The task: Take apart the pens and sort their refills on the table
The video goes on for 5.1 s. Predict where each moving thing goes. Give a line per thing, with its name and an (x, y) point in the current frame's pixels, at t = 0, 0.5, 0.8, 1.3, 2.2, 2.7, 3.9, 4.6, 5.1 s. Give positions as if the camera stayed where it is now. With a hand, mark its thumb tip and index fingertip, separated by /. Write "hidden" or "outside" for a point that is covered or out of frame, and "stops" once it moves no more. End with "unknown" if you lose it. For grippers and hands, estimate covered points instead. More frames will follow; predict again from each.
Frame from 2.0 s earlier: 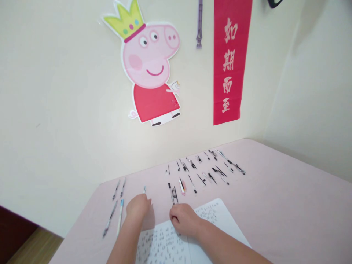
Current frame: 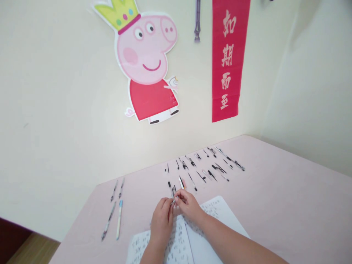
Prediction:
white pen with gray-blue trim: (172, 203) (170, 203) (170, 203) (162, 202) (167, 203) (170, 204) (171, 200) stops
gray-blue pen cap: hidden hidden hidden (174, 204) (174, 209) hidden (173, 213) stops
left hand: (172, 206)/(176, 203) (171, 206)/(175, 201) (171, 204)/(174, 198) (164, 201)/(164, 200) (168, 204)/(169, 205) (170, 204)/(173, 205) (169, 204)/(171, 201) stops
right hand: (174, 199)/(175, 200) (174, 198)/(175, 200) (176, 195)/(177, 198) (174, 207)/(172, 205) (173, 205)/(174, 198) (173, 202)/(176, 207) (175, 201)/(173, 198) stops

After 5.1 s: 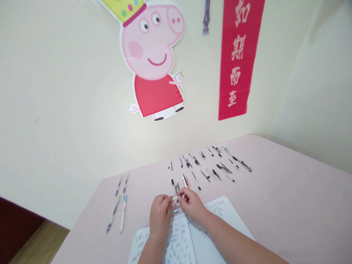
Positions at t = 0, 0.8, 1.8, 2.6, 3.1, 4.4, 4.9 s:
white pen with gray-blue trim: (174, 199) (174, 199) (172, 196) (173, 198) (167, 198) (161, 208) (167, 215)
black ink refill: hidden hidden (179, 191) (181, 189) (190, 180) hidden hidden
left hand: (172, 202)/(174, 199) (172, 202)/(175, 199) (170, 201)/(173, 198) (172, 202)/(175, 200) (168, 200)/(169, 199) (157, 198)/(159, 194) (161, 202)/(164, 201)
right hand: (179, 198)/(177, 197) (178, 196)/(179, 198) (181, 195)/(180, 192) (184, 184)/(185, 186) (197, 175)/(198, 179) (164, 193)/(164, 194) (166, 200)/(166, 199)

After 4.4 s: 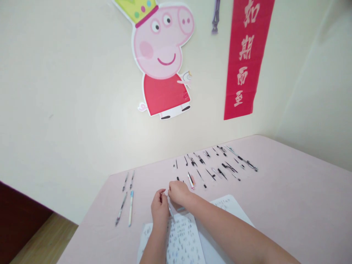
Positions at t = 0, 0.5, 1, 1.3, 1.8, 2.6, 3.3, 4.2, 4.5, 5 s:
white pen with gray-blue trim: (168, 203) (174, 210) (174, 211) (175, 212) (171, 201) (171, 197) (170, 197) (170, 196) (170, 193) (166, 178)
gray-blue pen cap: (180, 209) (180, 209) (180, 209) (180, 209) (175, 202) (173, 200) (172, 197) (171, 195) (171, 192) (167, 177)
black ink refill: hidden hidden (175, 198) (177, 199) (177, 195) (177, 190) (176, 192) (175, 191) (173, 190) (168, 176)
left hand: (164, 194)/(166, 191) (168, 197)/(170, 197) (169, 198)/(170, 197) (170, 197)/(170, 196) (169, 196)/(167, 193) (171, 202)/(170, 196) (172, 205)/(169, 196) (176, 204)/(175, 192) (179, 205)/(175, 194) (173, 186)/(168, 179)
right hand: (171, 189)/(171, 190) (173, 196)/(172, 195) (181, 205)/(179, 203) (185, 210)/(184, 204) (179, 205)/(175, 199) (179, 206)/(174, 202) (180, 203)/(173, 199) (184, 193)/(177, 190) stops

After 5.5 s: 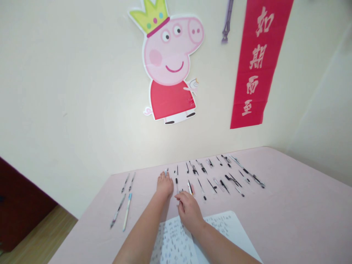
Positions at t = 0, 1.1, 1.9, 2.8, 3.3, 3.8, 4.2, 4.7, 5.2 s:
clear pen with black ends: (177, 187) (177, 187) (177, 187) (179, 188) (182, 196) (185, 198) stops
left hand: (170, 179)/(167, 173) (165, 174)/(163, 169) (181, 227)/(178, 211) (176, 193)/(176, 186) (178, 204)/(180, 197) (183, 204)/(182, 195) (176, 208)/(178, 203) (173, 218)/(177, 218) (157, 205)/(159, 200)
right hand: (182, 204)/(174, 199) (181, 205)/(174, 197) (186, 200)/(180, 189) (189, 196)/(183, 187) (192, 198)/(184, 186) (192, 198)/(185, 185) (192, 198)/(183, 186) (183, 213)/(177, 217) (182, 215)/(176, 220)

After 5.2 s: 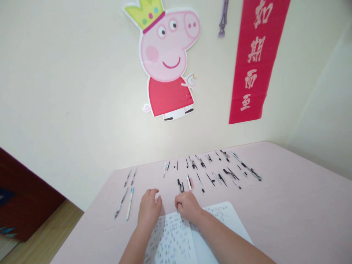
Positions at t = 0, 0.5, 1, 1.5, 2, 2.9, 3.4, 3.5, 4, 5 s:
white pen with light blue trim: (130, 204) (132, 192) (133, 195) (174, 190) (172, 197) (172, 199) (172, 198) (172, 198) (166, 195) (168, 195)
left hand: (158, 197)/(159, 193) (134, 196)/(133, 193) (131, 198)/(133, 194) (171, 194)/(175, 192) (174, 199)/(176, 197) (174, 199)/(176, 197) (174, 199)/(176, 195) (174, 199)/(175, 194) (166, 196)/(167, 196) (169, 196)/(170, 195)
right hand: (181, 206)/(175, 211) (182, 204)/(176, 209) (182, 204)/(175, 209) (184, 189)/(179, 186) (178, 191)/(176, 193) (177, 192)/(175, 194) (177, 192)/(175, 194) (177, 191)/(175, 193) (177, 194)/(175, 193) (175, 195)/(175, 193)

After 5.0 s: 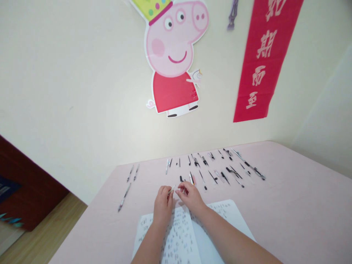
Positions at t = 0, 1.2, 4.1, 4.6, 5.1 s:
dark ink refill with white tip: hidden hidden hidden (185, 181) (196, 175)
right hand: (177, 191)/(178, 190) (180, 184)/(180, 186) (181, 184)/(181, 184) (188, 177)/(188, 178) (201, 170)/(201, 171)

